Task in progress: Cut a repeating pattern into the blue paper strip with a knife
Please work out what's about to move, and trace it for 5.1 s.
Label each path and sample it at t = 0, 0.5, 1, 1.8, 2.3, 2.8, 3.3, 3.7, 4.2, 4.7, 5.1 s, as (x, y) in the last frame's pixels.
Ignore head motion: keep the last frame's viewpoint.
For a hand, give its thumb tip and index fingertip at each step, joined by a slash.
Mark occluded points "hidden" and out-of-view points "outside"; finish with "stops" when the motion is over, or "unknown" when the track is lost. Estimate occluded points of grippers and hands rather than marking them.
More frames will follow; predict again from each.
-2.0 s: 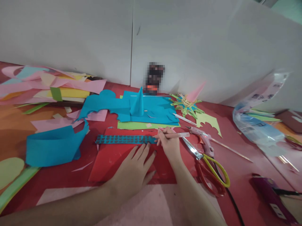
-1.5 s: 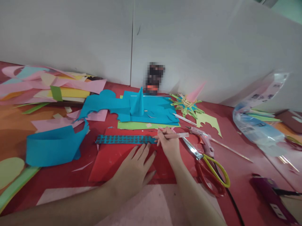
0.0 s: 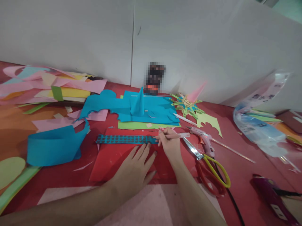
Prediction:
right hand: (159, 130)/(162, 138) (165, 128)/(167, 137) (159, 130)/(162, 138) stops

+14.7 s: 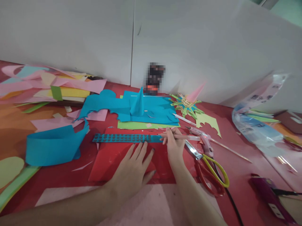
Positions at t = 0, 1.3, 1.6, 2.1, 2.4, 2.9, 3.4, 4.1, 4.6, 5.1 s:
pink pen-style craft knife: (180, 137) (173, 135) stops
right hand: (167, 128)/(169, 136) (159, 129)/(164, 137) stops

